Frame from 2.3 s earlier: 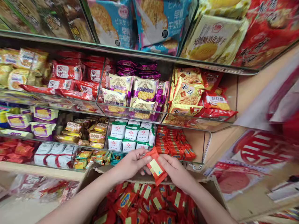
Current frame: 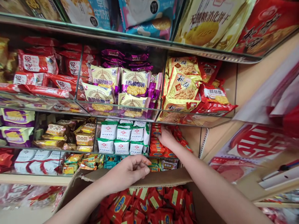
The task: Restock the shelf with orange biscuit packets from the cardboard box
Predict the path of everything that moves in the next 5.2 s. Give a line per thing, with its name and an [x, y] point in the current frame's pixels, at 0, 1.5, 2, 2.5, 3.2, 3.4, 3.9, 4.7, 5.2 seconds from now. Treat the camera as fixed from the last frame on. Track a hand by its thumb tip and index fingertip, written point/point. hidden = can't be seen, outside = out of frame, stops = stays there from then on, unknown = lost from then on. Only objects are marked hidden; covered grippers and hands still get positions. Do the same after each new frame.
orange biscuit packet: hidden hidden hidden hidden [151, 160] [148, 167] [150, 166] [162, 134] [157, 134]
left hand: [152, 169]/[151, 169] [152, 173]/[151, 171] [153, 173]/[151, 172] [146, 158]/[149, 164] [145, 157]/[148, 154] [146, 166]/[145, 149] [149, 170]/[145, 153] [150, 166]/[148, 164] [151, 170]/[149, 170]

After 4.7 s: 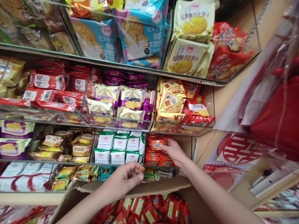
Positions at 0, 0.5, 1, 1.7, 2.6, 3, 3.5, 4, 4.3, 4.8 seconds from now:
orange biscuit packet: hidden hidden hidden hidden hidden hidden [138, 167] [141, 168] [138, 164] [151, 172]
left hand: [146, 173]/[144, 173] [147, 178]/[145, 179] [149, 182]/[147, 183] [148, 184]/[148, 184] [147, 185]/[147, 183] [147, 183]/[146, 182] [142, 168]/[142, 166] [141, 162]/[140, 163] [142, 168]/[138, 160] [147, 179]/[145, 168]
right hand: [159, 144]/[161, 141] [156, 145]/[154, 137] [154, 149]/[157, 134] [159, 148]/[156, 133] outside/[118, 215] unknown

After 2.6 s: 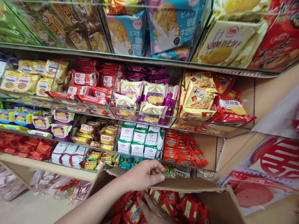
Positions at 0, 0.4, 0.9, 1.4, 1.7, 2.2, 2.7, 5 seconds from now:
orange biscuit packet: hidden hidden [158, 159] [161, 160] [158, 157] [170, 166] [174, 141] [172, 145]
left hand: [166, 178]/[165, 176] [166, 176]/[164, 174] [162, 161]/[160, 159] [160, 155]/[158, 156] [161, 160]/[156, 152] [166, 172]/[163, 161] [163, 165]/[162, 163] [166, 177]/[164, 176]

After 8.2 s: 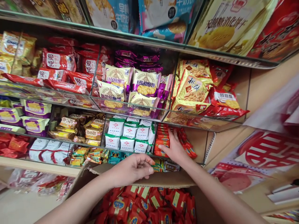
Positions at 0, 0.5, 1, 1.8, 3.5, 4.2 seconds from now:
left hand: [155, 170]/[154, 167] [155, 168]/[154, 166] [156, 171]/[155, 167] [151, 159]/[157, 166] [154, 168]/[154, 164] [157, 168]/[155, 169]
right hand: [160, 145]/[168, 129] [172, 139]/[174, 133] unknown

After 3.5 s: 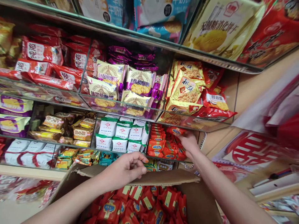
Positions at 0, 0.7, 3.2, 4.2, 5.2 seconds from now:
left hand: [147, 170]/[147, 166] [150, 170]/[148, 171] [143, 157]/[146, 164] [148, 164]/[147, 161] [149, 169]/[148, 168]

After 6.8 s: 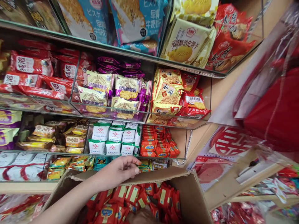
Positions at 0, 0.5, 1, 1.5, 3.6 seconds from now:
orange biscuit packet: hidden hidden [126, 223] [137, 161] hidden
left hand: [141, 170]/[141, 168] [140, 171]/[140, 169] [134, 156]/[138, 164] [136, 159]/[141, 154] [138, 164]/[137, 163]

